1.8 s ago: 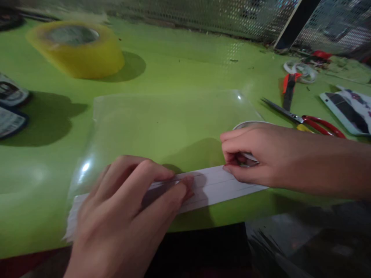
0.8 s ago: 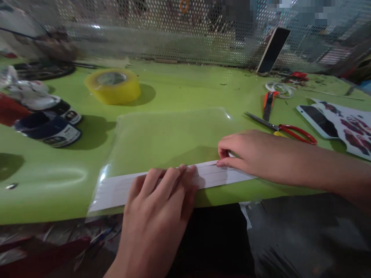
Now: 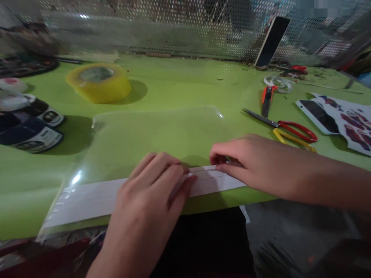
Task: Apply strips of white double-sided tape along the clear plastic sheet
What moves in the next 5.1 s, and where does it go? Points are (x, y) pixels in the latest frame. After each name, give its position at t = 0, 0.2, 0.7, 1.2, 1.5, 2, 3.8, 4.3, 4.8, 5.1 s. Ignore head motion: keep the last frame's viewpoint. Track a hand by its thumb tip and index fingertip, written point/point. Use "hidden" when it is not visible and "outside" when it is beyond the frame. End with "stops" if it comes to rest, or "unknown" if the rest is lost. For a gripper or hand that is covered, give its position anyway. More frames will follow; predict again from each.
clear plastic sheet with white tape strips: (152, 154) (153, 152) (149, 151) (151, 150) (151, 150) (150, 149) (159, 153) (160, 153) (161, 153) (166, 153)
thin roll of white double-sided tape: (239, 161) (240, 161) (241, 161) (237, 156) (236, 155) hidden hidden hidden (260, 155) (259, 155)
left hand: (189, 172)/(191, 175) (196, 175)/(198, 170) (194, 174)/(196, 175) (193, 174)/(196, 176) (194, 175)/(195, 177) (191, 183)/(203, 172) (214, 179)/(223, 171) (218, 183)/(224, 168) (213, 182)/(224, 167) (221, 184)/(230, 166)
right hand: (219, 164)/(216, 170) (221, 163)/(221, 169) (217, 166)/(231, 172) (218, 164)/(232, 169) stops

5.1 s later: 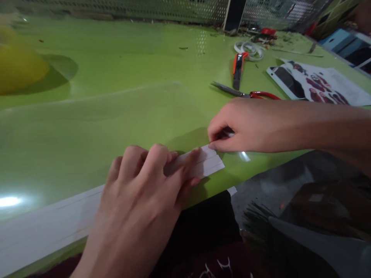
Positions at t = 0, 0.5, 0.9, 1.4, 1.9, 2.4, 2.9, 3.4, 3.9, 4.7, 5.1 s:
clear plastic sheet with white tape strips: (101, 153) (96, 157) (92, 160) (97, 160) (99, 163) (102, 165) (102, 164) (103, 163) (109, 165) (111, 161) (135, 155)
thin roll of white double-sided tape: (231, 132) hidden hidden hidden hidden hidden hidden (242, 121) (287, 127) hidden hidden
left hand: (188, 176)/(198, 152) (187, 173)/(197, 153) (189, 170)/(195, 154) (194, 170)/(194, 152) (206, 172)/(208, 146) (221, 172)/(210, 144) (212, 169)/(207, 145) (209, 169)/(204, 152) (210, 169)/(207, 141) (88, 258)/(65, 220) (82, 253)/(97, 221)
right hand: (212, 145)/(224, 151) (208, 147)/(229, 141) (217, 145)/(219, 146) (218, 143)/(221, 146) (220, 141)/(223, 147) (224, 142)/(229, 146) (223, 145)/(224, 148) (225, 144)/(219, 146) (275, 141)/(253, 141) (293, 128)/(293, 120) (291, 129)/(288, 122)

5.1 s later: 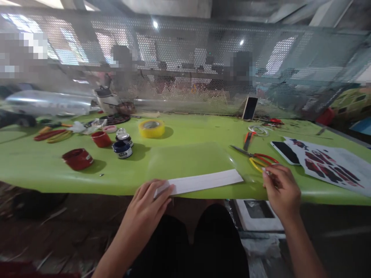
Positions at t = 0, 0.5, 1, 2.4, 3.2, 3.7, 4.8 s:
clear plastic sheet with white tape strips: (192, 166) (198, 167) (193, 169) (190, 174) (192, 173) (194, 172) (192, 177)
thin roll of white double-sided tape: hidden hidden hidden hidden hidden (209, 171) (244, 167)
left hand: (166, 197)/(175, 186) (163, 201)/(172, 186) (151, 206)/(161, 189) (146, 212)/(142, 214) (160, 204)/(159, 217) (167, 211)/(175, 213) (166, 202)/(172, 202)
right hand: (264, 174)/(263, 170) (266, 173)/(263, 171) (265, 174)/(261, 172) (263, 175)/(260, 173) (260, 171)/(258, 170) (196, 173)/(191, 166) (229, 169)/(226, 159)

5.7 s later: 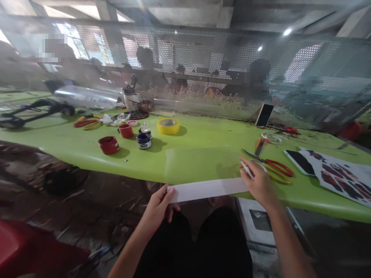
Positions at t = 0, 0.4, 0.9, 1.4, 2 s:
clear plastic sheet with white tape strips: (204, 171) (204, 172) (204, 176) (207, 171) (217, 157)
left hand: (178, 189)/(176, 197) (177, 191)/(173, 201) (170, 201)/(168, 208) (171, 189)/(169, 191) (177, 158)/(174, 160)

